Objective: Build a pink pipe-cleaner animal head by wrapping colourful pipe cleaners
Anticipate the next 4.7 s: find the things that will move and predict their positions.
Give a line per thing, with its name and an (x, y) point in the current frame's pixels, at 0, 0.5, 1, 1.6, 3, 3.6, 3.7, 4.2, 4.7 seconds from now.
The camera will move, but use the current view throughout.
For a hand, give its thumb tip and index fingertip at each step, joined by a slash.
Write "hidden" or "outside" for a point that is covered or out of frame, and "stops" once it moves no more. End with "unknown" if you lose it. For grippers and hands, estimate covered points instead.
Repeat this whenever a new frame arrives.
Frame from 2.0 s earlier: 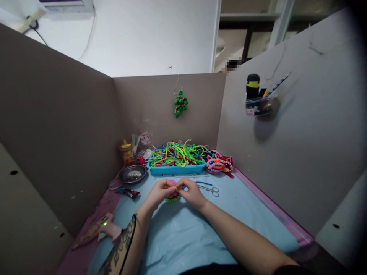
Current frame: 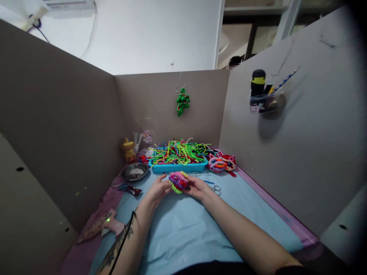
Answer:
pink pipe-cleaner animal head: (178, 182) (168, 174) (172, 173) (175, 173) (176, 173) (176, 173) (177, 173) (176, 173) (179, 174)
short yellow-green pipe cleaner: (184, 175) (184, 170) (177, 179) (175, 180) (176, 179) (175, 180) (175, 180) (172, 180) (169, 178)
left hand: (173, 184)/(169, 174) (167, 178)/(164, 167) (173, 181)/(165, 166) (172, 178)/(167, 167) (174, 176)/(165, 168) (175, 176)/(168, 168) (175, 177)/(168, 168) (172, 177)/(166, 167) (176, 178)/(168, 166)
right hand: (185, 176)/(183, 175) (188, 173)/(188, 172) (182, 180)/(180, 179) (182, 178)/(185, 179) (180, 179)/(182, 173) (182, 181)/(179, 181) (183, 181)/(179, 181) (181, 185)/(176, 183) (178, 185)/(188, 163)

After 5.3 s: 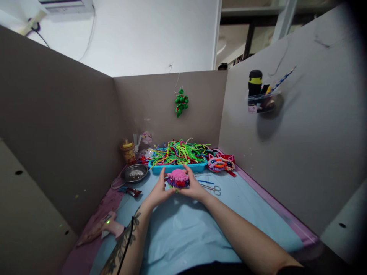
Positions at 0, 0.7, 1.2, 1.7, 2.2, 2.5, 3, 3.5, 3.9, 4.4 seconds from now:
pink pipe-cleaner animal head: (178, 180) (174, 189) stops
left hand: (175, 189)/(167, 169) (172, 200)/(166, 172) (173, 203)/(166, 172) (173, 200)/(166, 171) (174, 198)/(166, 171) (176, 201)/(168, 171) stops
right hand: (178, 191)/(183, 165) (176, 202)/(175, 174) (180, 202)/(178, 173) (179, 199)/(178, 172) (179, 197)/(177, 173) (179, 200)/(177, 173) (179, 200)/(177, 173) (185, 155)/(184, 157) (181, 157)/(180, 156) (184, 135)/(183, 135)

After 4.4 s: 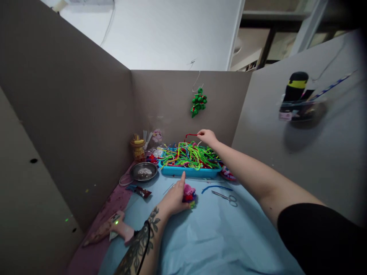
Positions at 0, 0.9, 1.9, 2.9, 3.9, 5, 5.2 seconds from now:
red pipe cleaner: (190, 136) (181, 139) (179, 133) (179, 142) stops
right hand: (199, 135)/(198, 136) (182, 142)/(181, 141) (182, 131)/(182, 130) unknown

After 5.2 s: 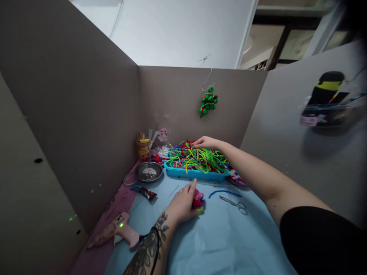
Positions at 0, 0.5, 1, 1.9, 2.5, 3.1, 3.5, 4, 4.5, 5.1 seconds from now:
red pipe-cleaner animal head: hidden hidden hidden hidden (206, 159) (209, 166) (213, 166) (209, 158) (218, 159) (187, 173)
left hand: (198, 215)/(196, 181) (198, 214)/(197, 181) (198, 213)/(197, 180) (198, 214)/(197, 181) (198, 214)/(196, 181) (198, 214)/(196, 181) (197, 214)/(196, 181) (197, 214)/(196, 180) (199, 217)/(197, 180) (179, 172)/(177, 166)
right hand: (195, 149)/(192, 149) (215, 167)/(214, 167) (217, 164)/(215, 164) (202, 171)/(197, 159) (204, 156)/(206, 156) (209, 152)/(208, 152) (216, 173)/(217, 172) (209, 154)/(210, 154) (224, 154)/(222, 153) (194, 168)/(191, 168)

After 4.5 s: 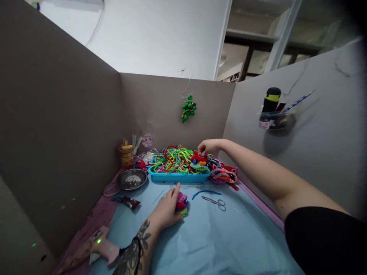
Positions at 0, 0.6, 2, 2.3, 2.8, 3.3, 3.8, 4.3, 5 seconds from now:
red pipe-cleaner animal head: (199, 162) (169, 177) (161, 178) (160, 178) (162, 178) (166, 178) stops
left hand: (182, 220)/(180, 184) (161, 178)/(160, 172) (157, 179)/(155, 176) (157, 179)/(154, 176) (159, 179)/(156, 174) (163, 181)/(160, 177) (161, 180)/(160, 173) (162, 180)/(161, 175) (163, 179)/(157, 171)
right hand: (204, 157)/(202, 156) (175, 172)/(173, 172) (170, 178)/(172, 180) (168, 181)/(169, 181) (169, 179)/(173, 178) (173, 179)/(171, 174) (174, 179)/(172, 174) (174, 180)/(173, 174) (173, 182)/(173, 172)

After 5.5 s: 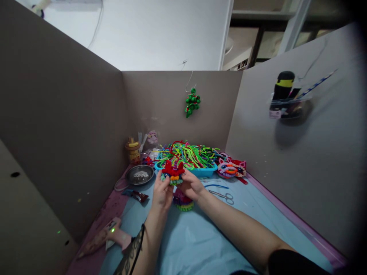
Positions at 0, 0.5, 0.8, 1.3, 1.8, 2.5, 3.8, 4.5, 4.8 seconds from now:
red pipe-cleaner animal head: (173, 173) (177, 175) (180, 181) (180, 183) (180, 184) (177, 182) (180, 167) (224, 160) (257, 184)
left hand: (171, 176)/(163, 166) (173, 179)/(168, 166) (176, 180)/(174, 172) (175, 178)/(175, 174) (174, 178)/(174, 174) (167, 174)/(169, 173) (151, 175)/(156, 174) (151, 179)/(150, 179) (156, 179)/(154, 180)
right hand: (181, 177)/(179, 167) (187, 164)/(185, 160) (183, 169)/(181, 166) (187, 173)/(184, 171) (187, 175)/(186, 170) (182, 173)/(184, 170) (188, 163)/(190, 163) (231, 154)/(232, 153) (260, 179)/(263, 178)

